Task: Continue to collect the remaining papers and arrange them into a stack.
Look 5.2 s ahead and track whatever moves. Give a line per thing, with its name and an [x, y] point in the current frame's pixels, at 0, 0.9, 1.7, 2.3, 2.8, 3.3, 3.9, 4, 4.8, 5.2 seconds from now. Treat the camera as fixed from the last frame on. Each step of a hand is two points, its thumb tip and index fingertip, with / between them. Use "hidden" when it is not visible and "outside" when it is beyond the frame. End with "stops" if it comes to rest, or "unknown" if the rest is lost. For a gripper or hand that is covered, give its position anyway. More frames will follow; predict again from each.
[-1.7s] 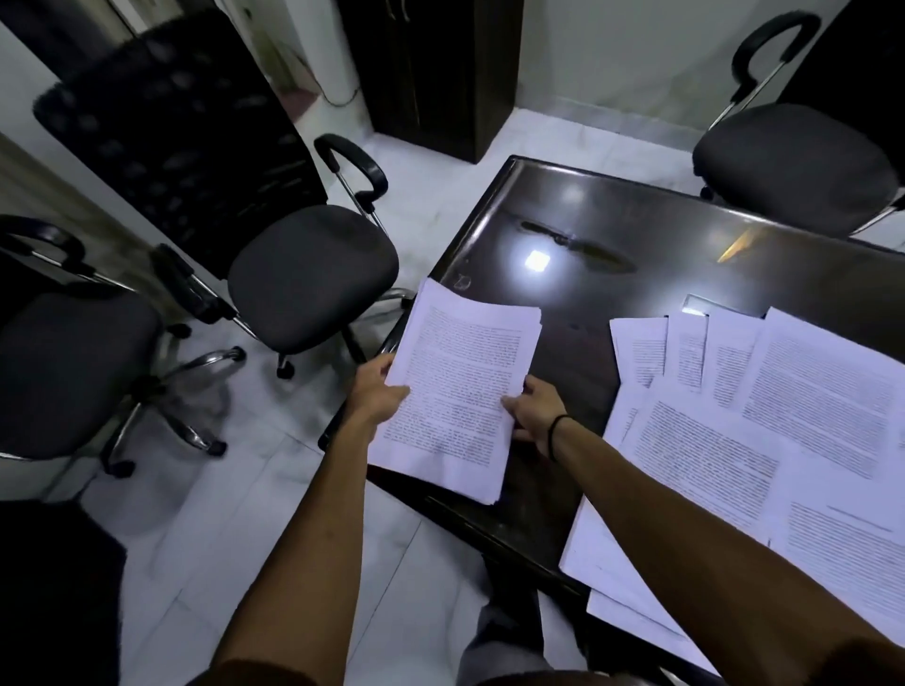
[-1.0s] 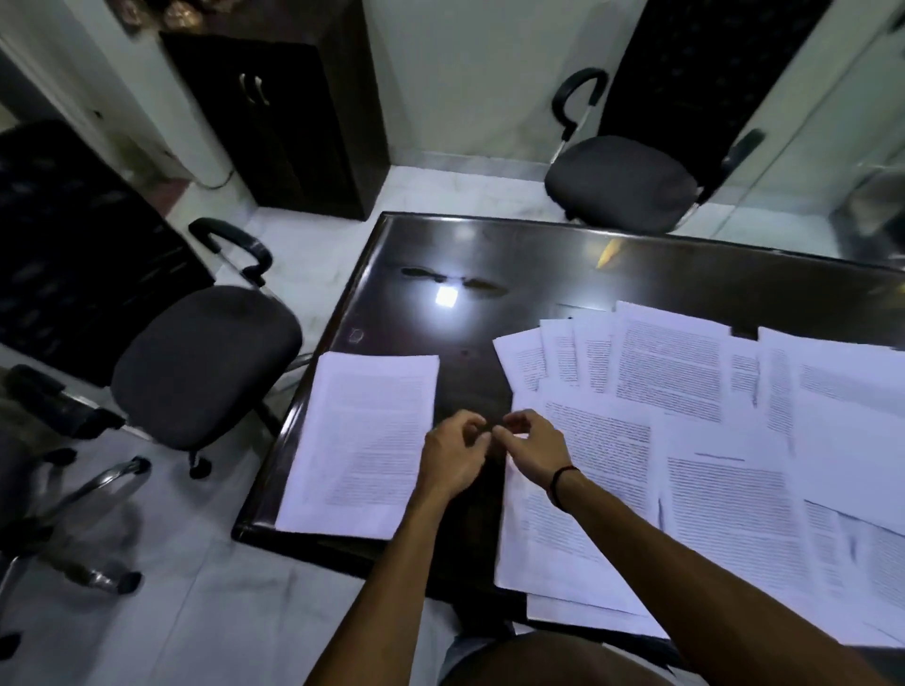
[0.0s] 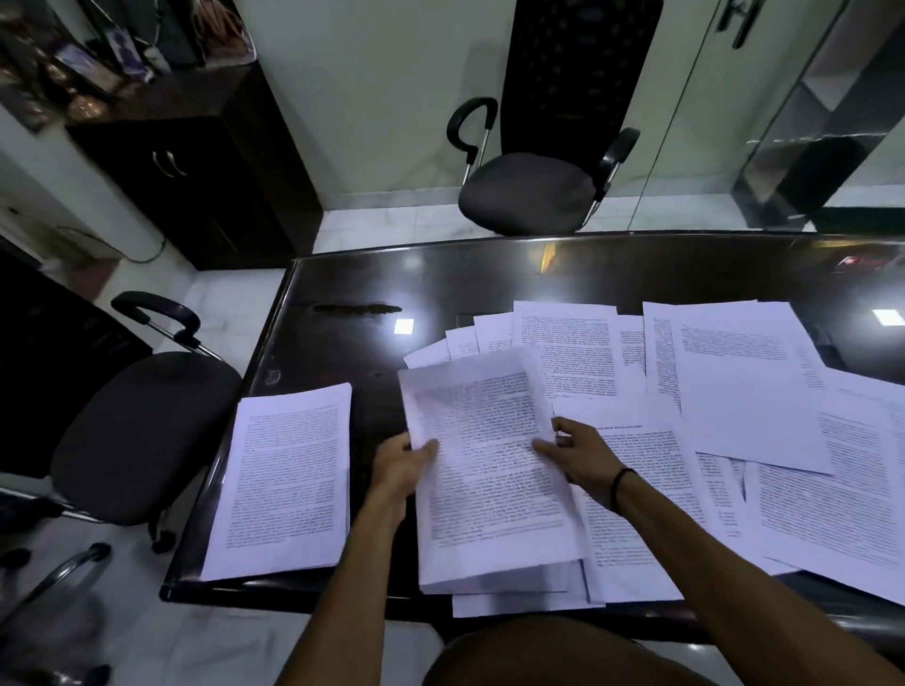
gathered bundle of printed papers: [488, 470] [395, 490] [404, 451] [407, 438] [490, 444] [403, 410] [477, 452] [486, 459] [485, 447] [523, 426]
printed sheet: hidden [502, 486] [541, 421] [514, 435] [499, 436] [571, 377] [477, 447] [486, 454] [481, 448] [516, 426]
printed sheet with heading: [653, 495] [653, 495] [653, 495] [653, 495] [653, 495] [653, 495] [653, 495] [653, 495] [638, 483] [624, 428]
left hand: [436, 442]/[430, 435] [347, 473]/[347, 467] [345, 426]/[345, 427] [395, 401]/[400, 403] [434, 415]/[436, 409] [356, 399]/[363, 392] [436, 399]/[450, 413] [445, 406]/[460, 420] [436, 430]/[427, 419] [503, 406]/[509, 395]
right hand: [534, 444]/[534, 438] [542, 469]/[550, 471] [591, 415]/[592, 430] [564, 410]/[568, 428] [550, 408]/[541, 417] [617, 361]/[607, 371] [527, 412]/[521, 418] [537, 425]/[534, 431] [672, 456]/[679, 459] [670, 402]/[662, 402]

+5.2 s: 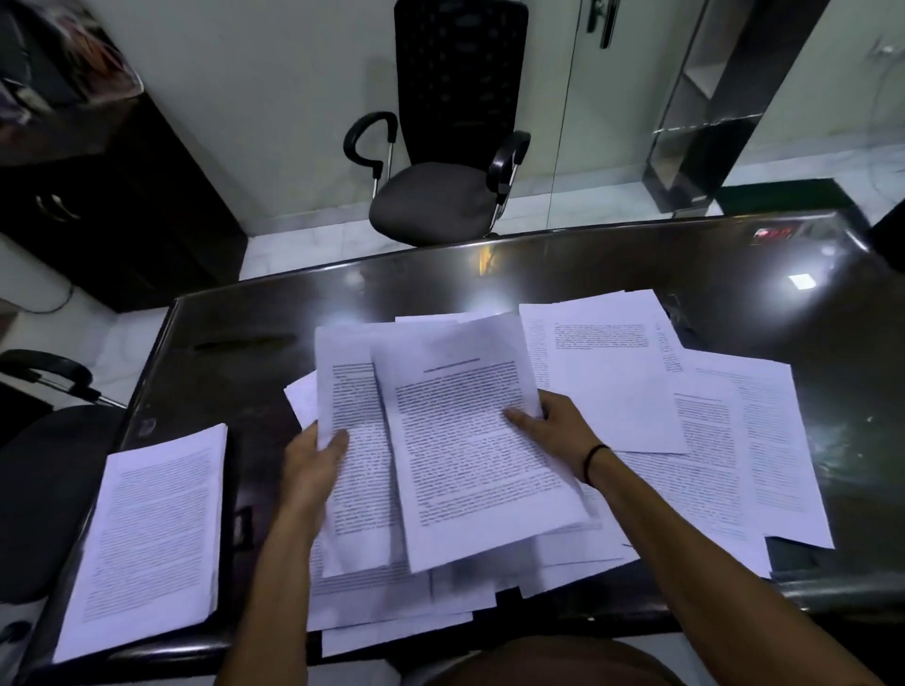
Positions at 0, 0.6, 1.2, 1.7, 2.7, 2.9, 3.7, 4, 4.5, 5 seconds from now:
gathered bundle of printed papers: [361, 453] [494, 425] [508, 449] [541, 389] [499, 430] [489, 429] [569, 362] [546, 388] [547, 412] [546, 445]
printed sheet with heading: [474, 438] [521, 398] [542, 419] [597, 371] [546, 420] [540, 416] [655, 360] [611, 390] [609, 413] [590, 443]
sheet with one short paragraph: [612, 375] [612, 373] [598, 348] hidden hidden hidden hidden hidden hidden hidden
printed sheet: hidden hidden hidden [636, 330] [585, 369] [588, 364] [634, 306] hidden hidden hidden
left hand: [345, 434]/[352, 421] [451, 399]/[442, 390] [473, 405]/[473, 401] [492, 374]/[475, 359] [458, 410]/[448, 396] [452, 405]/[461, 402] [515, 337]/[535, 322] [501, 367]/[507, 354] [496, 381]/[493, 365] [502, 419]/[497, 406]
right hand: [506, 408]/[505, 408] [584, 386]/[610, 379] [638, 368]/[643, 359] [619, 358]/[590, 360] [610, 423]/[637, 413] [651, 386]/[651, 390] [715, 280]/[664, 306] [663, 360]/[666, 340] [598, 389]/[592, 374] [635, 431]/[634, 425]

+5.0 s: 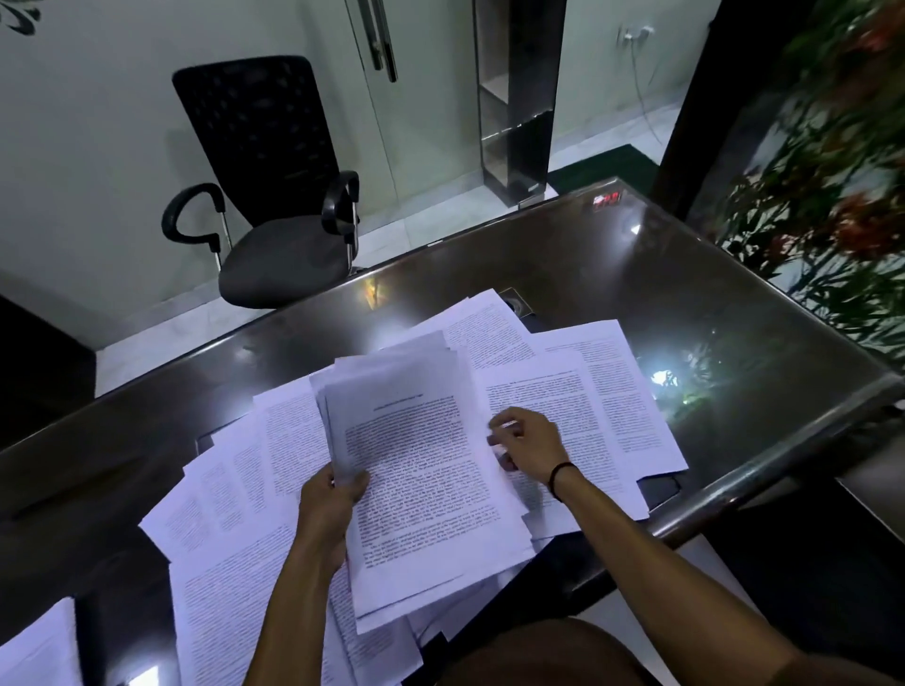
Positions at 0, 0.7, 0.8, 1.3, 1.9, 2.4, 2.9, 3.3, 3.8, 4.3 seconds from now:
gathered bundle of printed papers: [420, 478] [434, 476] [443, 477] [455, 471] [385, 448] [440, 480] [411, 468] [398, 472] [409, 466] [402, 461]
printed sheet with heading: [420, 478] [434, 476] [444, 476] [457, 471] [387, 448] hidden hidden hidden hidden hidden
printed sheet: [566, 438] [554, 442] [554, 441] [570, 436] [545, 407] [441, 457] [408, 446] [396, 456] hidden hidden
printed sheet: hidden hidden hidden hidden hidden [566, 433] [544, 439] [547, 381] [416, 414] [393, 451]
left hand: [366, 472]/[361, 459] [386, 465]/[380, 451] [396, 464]/[389, 449] [414, 455]/[407, 439] [348, 430]/[345, 416] [380, 441]/[387, 440] [356, 462]/[345, 453] [340, 435]/[348, 436] [376, 417]/[380, 420] [328, 454]/[345, 445]
right hand: [496, 432]/[495, 426] [576, 445]/[619, 427] [577, 445]/[611, 434] [603, 431]/[612, 441] [581, 405]/[569, 402] [492, 446]/[486, 433] [556, 446]/[600, 407] [569, 354]/[568, 344] [423, 384]/[431, 398] [427, 421]/[446, 397]

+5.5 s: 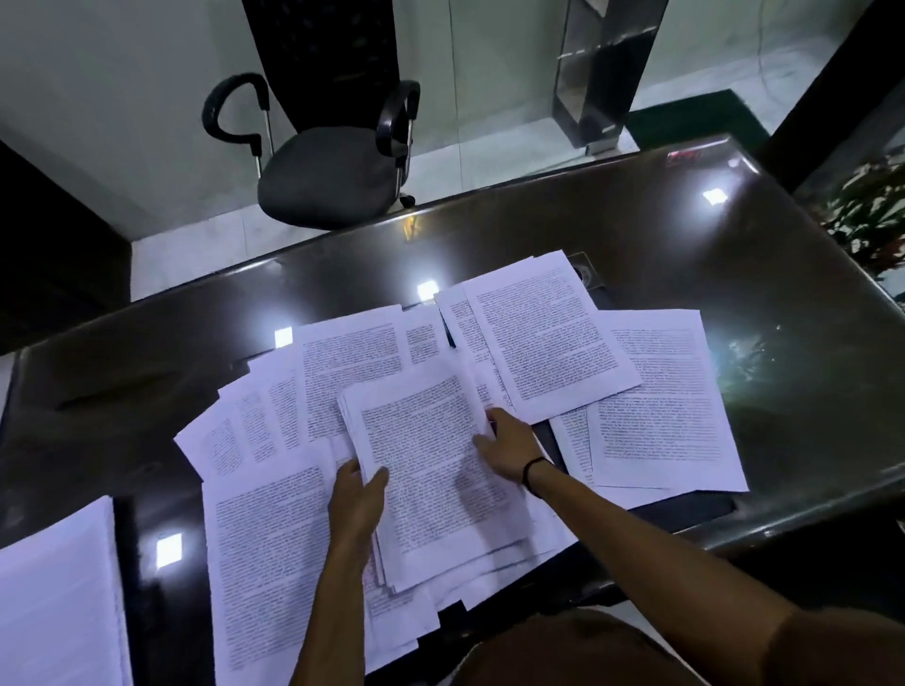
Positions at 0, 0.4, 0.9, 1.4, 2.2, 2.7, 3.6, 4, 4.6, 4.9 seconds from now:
gathered bundle of printed papers: [436, 467] [426, 463] [426, 463] [426, 463] [426, 463] [426, 463] [457, 484] [486, 481] stops
printed sheet: [544, 335] [547, 320] [572, 287] [513, 370] [469, 457] [469, 454] hidden hidden hidden hidden
printed sheet: hidden hidden hidden [574, 301] [544, 322] [618, 283] [462, 484] [484, 483] stops
left hand: [382, 468]/[357, 462] [510, 409]/[498, 382] [552, 382]/[521, 357] [434, 433]/[423, 419] [422, 452]/[378, 449] [528, 303]/[534, 238] [398, 466]/[385, 468] [516, 395]/[493, 385] [595, 414]/[588, 415] [602, 385]/[565, 398]
right hand: [479, 431]/[486, 424] [561, 357]/[595, 329] [586, 324]/[590, 319] [518, 404]/[506, 390] [544, 394]/[565, 355] [586, 268]/[576, 268] [489, 436]/[486, 422] [587, 386]/[601, 371] [662, 420]/[703, 399] [658, 419]/[682, 409]

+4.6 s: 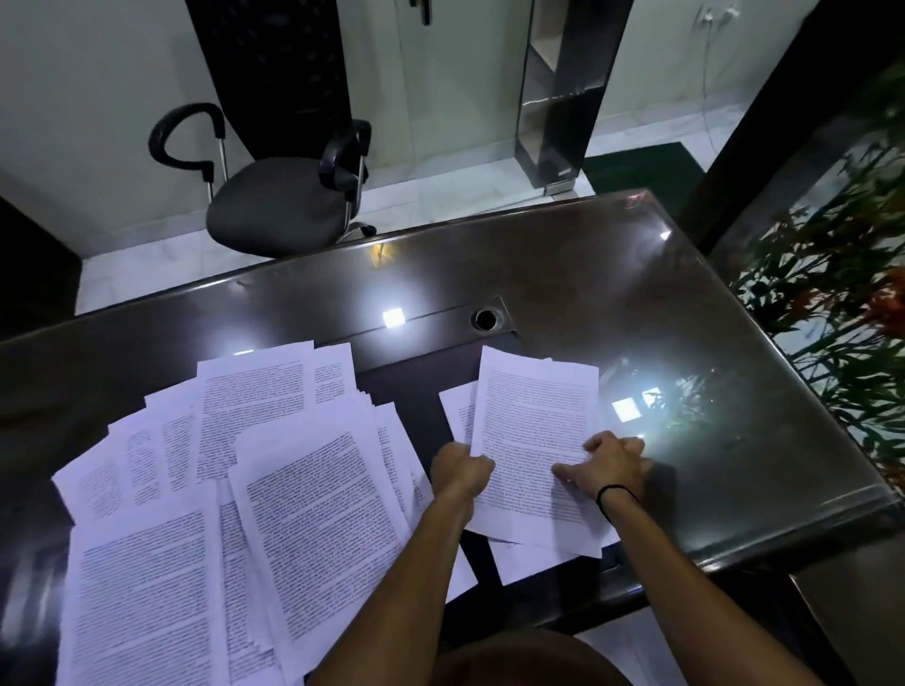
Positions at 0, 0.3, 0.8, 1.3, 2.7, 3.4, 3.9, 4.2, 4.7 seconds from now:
gathered bundle of printed papers: [322, 530] [322, 530] [322, 530] [322, 530] [318, 525] [306, 529] [320, 511] [343, 515] [392, 518]
few printed sheets: [534, 450] [533, 452] [513, 413] [449, 384] [334, 515] hidden hidden hidden hidden
left hand: [487, 461]/[482, 462] [493, 432]/[463, 444] [456, 414]/[456, 412] [339, 391]/[346, 383] [293, 548]/[262, 536] [291, 545]/[260, 540] [269, 529]/[235, 532] [291, 515]/[288, 501] [351, 517]/[352, 499]
right hand: [552, 469]/[594, 449] [550, 468]/[577, 457] [549, 422]/[549, 417] [503, 375]/[519, 410] [355, 495]/[390, 466] [345, 501]/[355, 475] [371, 478]/[374, 455] [382, 476]/[388, 454] [413, 462]/[423, 440]

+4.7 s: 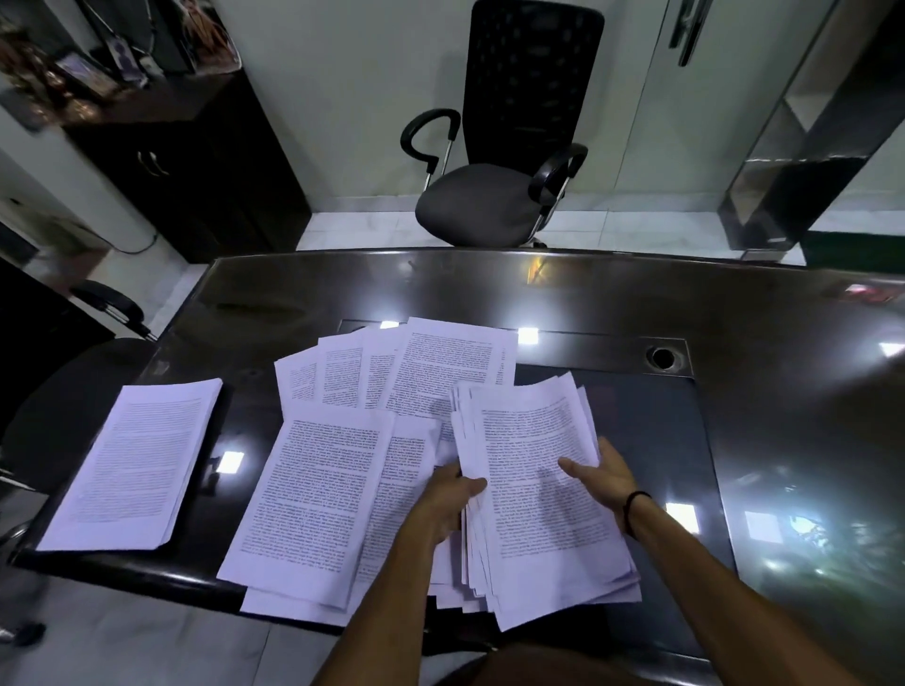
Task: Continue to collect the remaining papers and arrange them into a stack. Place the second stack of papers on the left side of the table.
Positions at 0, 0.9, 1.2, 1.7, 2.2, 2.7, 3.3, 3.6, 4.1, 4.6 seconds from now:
gathered bundle of printed papers: [542, 495] [535, 393] [541, 347] [537, 396] [529, 381] [494, 402] [292, 472] [147, 478] [118, 461] [118, 459]
printed sheet: hidden [553, 530] [537, 483] stops
left hand: [487, 483]/[488, 469] [485, 396]/[475, 372] [477, 369]/[462, 356] [463, 325]/[452, 378] [508, 391]/[461, 362] [438, 417]/[437, 386] [246, 504]/[237, 455] [107, 503]/[112, 469] [83, 472]/[79, 466] [255, 451]/[270, 437]
right hand: [558, 459]/[571, 445] [566, 409]/[562, 384] [573, 375]/[579, 365] [581, 327]/[585, 351] [549, 408]/[567, 388] [546, 397]/[546, 383] [346, 444]/[341, 431] [222, 462]/[214, 458] [158, 462]/[175, 452] [275, 441]/[305, 432]

